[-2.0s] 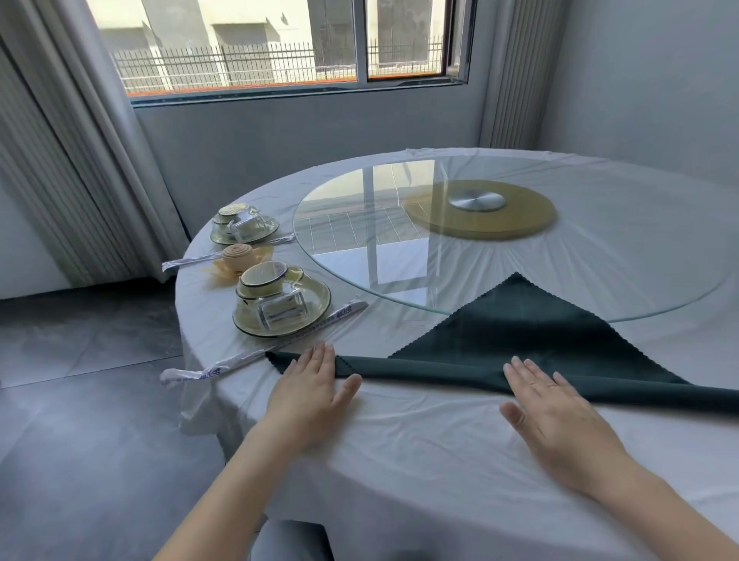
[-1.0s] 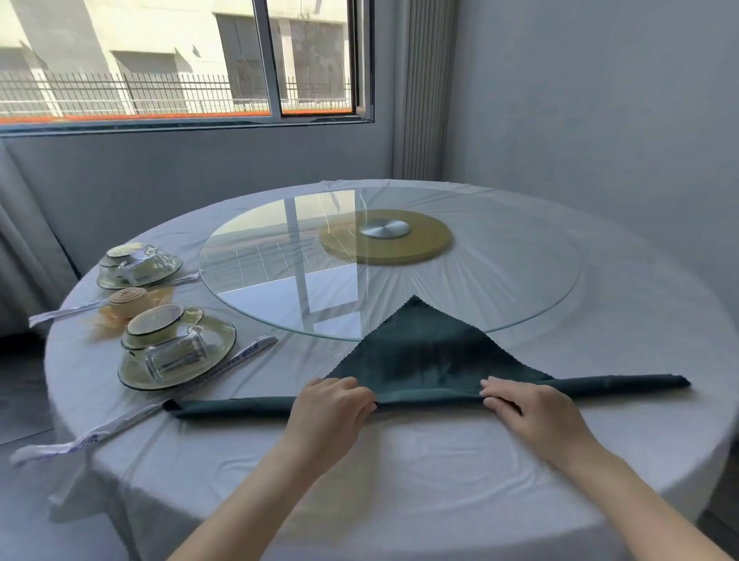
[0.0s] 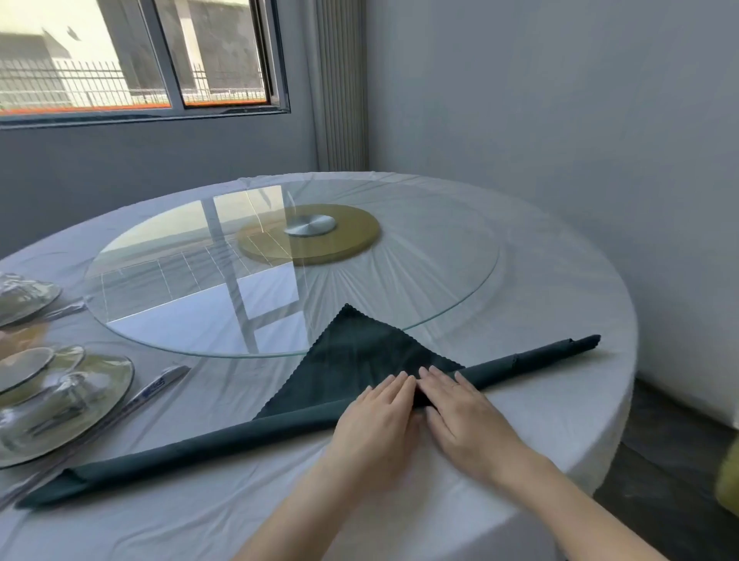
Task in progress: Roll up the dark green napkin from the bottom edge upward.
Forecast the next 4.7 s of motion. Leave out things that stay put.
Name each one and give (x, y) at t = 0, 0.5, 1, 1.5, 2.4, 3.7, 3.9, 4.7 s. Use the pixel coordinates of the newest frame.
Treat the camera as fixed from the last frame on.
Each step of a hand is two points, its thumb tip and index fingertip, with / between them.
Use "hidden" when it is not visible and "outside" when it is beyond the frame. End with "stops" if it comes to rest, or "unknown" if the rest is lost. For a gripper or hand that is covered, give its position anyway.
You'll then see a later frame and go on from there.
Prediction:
left hand: (419, 408)/(418, 377) (422, 422)/(411, 366) (419, 430)/(411, 366) (422, 428)/(412, 365) (357, 457)/(322, 385) (179, 505)/(178, 421) (153, 511)/(157, 428) (311, 430)/(311, 425)
right hand: (436, 405)/(411, 364) (454, 395)/(444, 358) (514, 371)/(515, 344) (547, 352)/(564, 337) (411, 411)/(402, 360) (360, 434)/(346, 385) (364, 431)/(346, 382) (420, 396)/(412, 376)

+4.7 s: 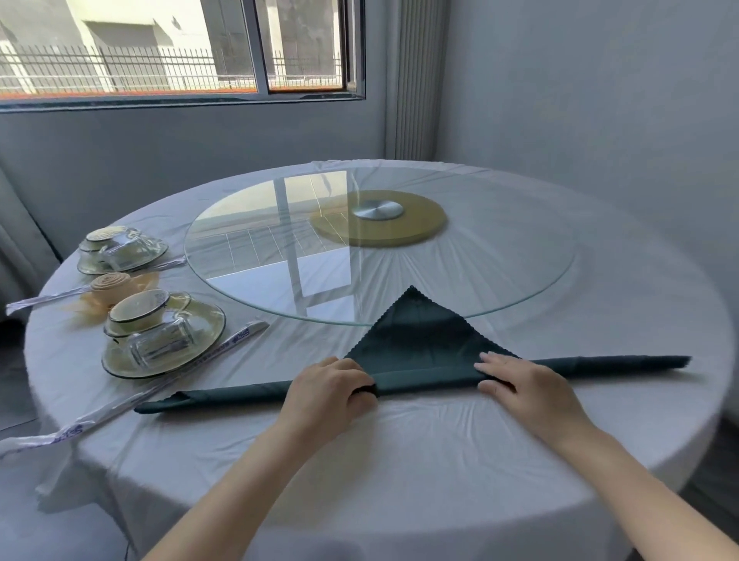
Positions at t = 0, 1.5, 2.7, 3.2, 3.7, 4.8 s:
left hand: (375, 393)/(373, 390) (494, 412)/(474, 353) (497, 413)/(474, 353) (462, 429)/(427, 360) (424, 436)/(395, 364) (240, 443)/(240, 375)
right hand: (479, 382)/(472, 362) (528, 386)/(525, 343) (531, 360)/(514, 323) (492, 391)/(467, 346) (430, 406)/(424, 385) (438, 402)/(421, 358)

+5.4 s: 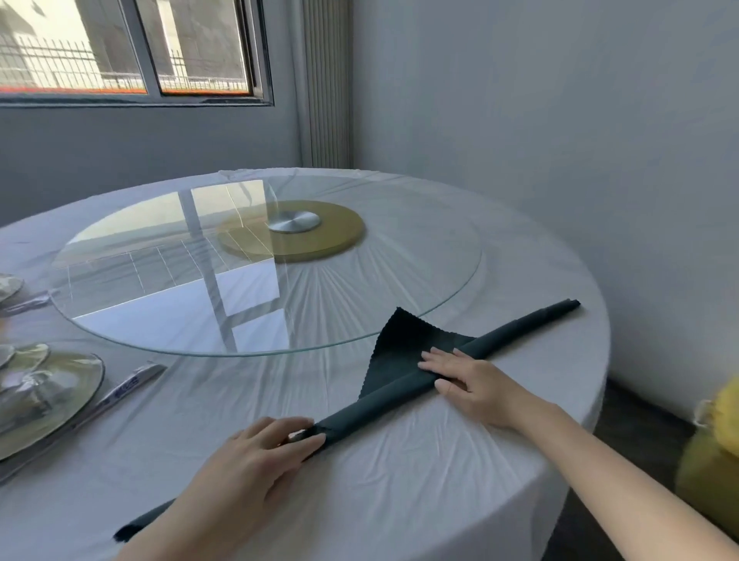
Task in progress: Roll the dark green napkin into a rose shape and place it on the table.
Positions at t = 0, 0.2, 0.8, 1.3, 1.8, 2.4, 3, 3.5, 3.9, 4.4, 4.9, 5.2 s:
dark green napkin: (406, 372) (430, 360) (435, 344) (409, 372) (386, 382) (389, 377) (394, 372) (383, 379) (386, 381) (387, 379) (388, 379) (381, 385)
left hand: (300, 444)/(328, 443) (342, 433)/(364, 430) (339, 443)/(365, 430) (293, 464)/(298, 467) (266, 468)/(293, 461) (285, 461)/(277, 475) (288, 462)/(285, 457) (258, 495)/(283, 467) (271, 489)/(284, 487) (287, 469)/(282, 474) (285, 491)/(299, 460) (282, 489)/(280, 485)
right hand: (437, 380)/(415, 360) (456, 368)/(433, 352) (419, 392)/(401, 356) (334, 484)/(326, 453) (252, 510)/(268, 486) (271, 487)/(292, 501) (282, 484)/(290, 511) (279, 480)/(291, 508) (248, 517)/(274, 498) (266, 501)/(287, 473) (282, 492)/(299, 495) (281, 494)/(296, 507)

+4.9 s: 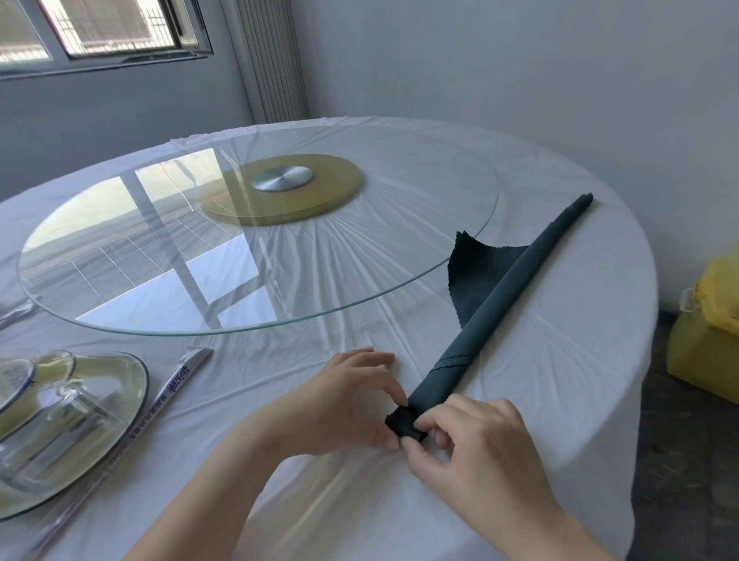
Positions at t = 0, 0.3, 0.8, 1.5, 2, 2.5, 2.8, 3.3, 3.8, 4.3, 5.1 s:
dark green napkin: (487, 304) (486, 310) (487, 312) (491, 314) (497, 308) (503, 307) (502, 306) (503, 316) (506, 314) (506, 313) (514, 332)
left hand: (405, 439)/(413, 406) (406, 437)/(407, 433) (418, 419)/(419, 403) (434, 413)/(429, 405) (433, 410)/(439, 391) (442, 386)/(436, 386) (449, 380)/(445, 370) (465, 410)/(467, 392) (469, 383)/(476, 369) (474, 386)/(488, 359) (504, 393)/(495, 385)
right hand: (406, 440)/(419, 440) (415, 442)/(423, 452) (419, 448)/(431, 431) (444, 454)/(455, 427) (460, 413)/(461, 401) (462, 415)/(456, 387) (462, 413)/(460, 390) (477, 415)/(478, 407) (482, 420)/(482, 390) (480, 387)/(484, 374) (525, 419)/(523, 397)

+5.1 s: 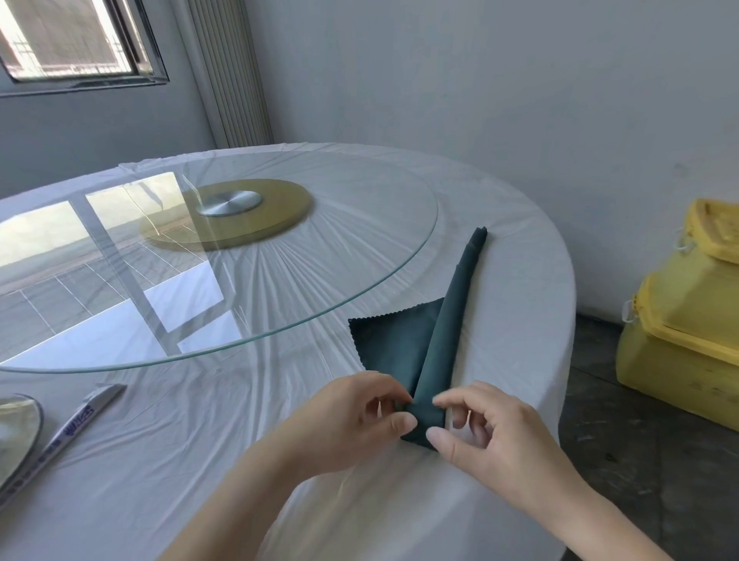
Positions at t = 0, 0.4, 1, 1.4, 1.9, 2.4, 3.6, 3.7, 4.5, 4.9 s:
dark green napkin: (425, 353) (430, 350) (442, 354) (448, 351) (468, 363) (474, 363) (473, 375) (482, 384) (477, 372) (475, 360)
left hand: (415, 416)/(412, 408) (445, 433)/(429, 378) (477, 432)/(454, 393) (462, 419)/(454, 378) (504, 439)/(481, 408) (511, 417)/(491, 374) (475, 411)/(470, 371) (478, 422)/(471, 382) (501, 406)/(486, 357) (485, 380)/(482, 337)
right hand: (429, 442)/(432, 419) (432, 446)/(434, 410) (481, 438)/(467, 393) (466, 394)/(465, 383) (511, 444)/(495, 412) (497, 407)/(478, 387) (488, 390)/(475, 376) (505, 398)/(482, 393) (492, 371)/(482, 366) (493, 391)/(489, 356)

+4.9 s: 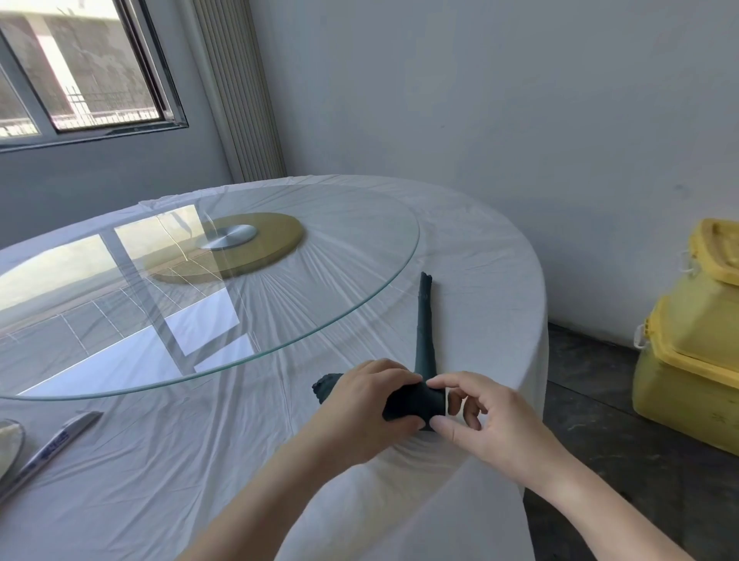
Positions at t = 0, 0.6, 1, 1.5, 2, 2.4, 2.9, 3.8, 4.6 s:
dark green napkin: (416, 393) (418, 378) (420, 378) (413, 406) (418, 394) (421, 383) (425, 364) stops
left hand: (425, 413)/(428, 370) (434, 411)/(433, 353) (427, 405)/(432, 362) (412, 426)/(421, 401) (413, 420)/(412, 401) (411, 414)/(415, 374) (424, 381)/(432, 333) (420, 377)/(430, 334) (418, 381)/(423, 334)
right hand: (430, 424)/(422, 390) (432, 381)/(428, 354) (427, 404)/(428, 366) (416, 415)/(420, 399) (426, 379)/(430, 374) (447, 373)/(425, 368) (450, 380)/(431, 337) (433, 410)/(414, 349) (419, 392)/(425, 334)

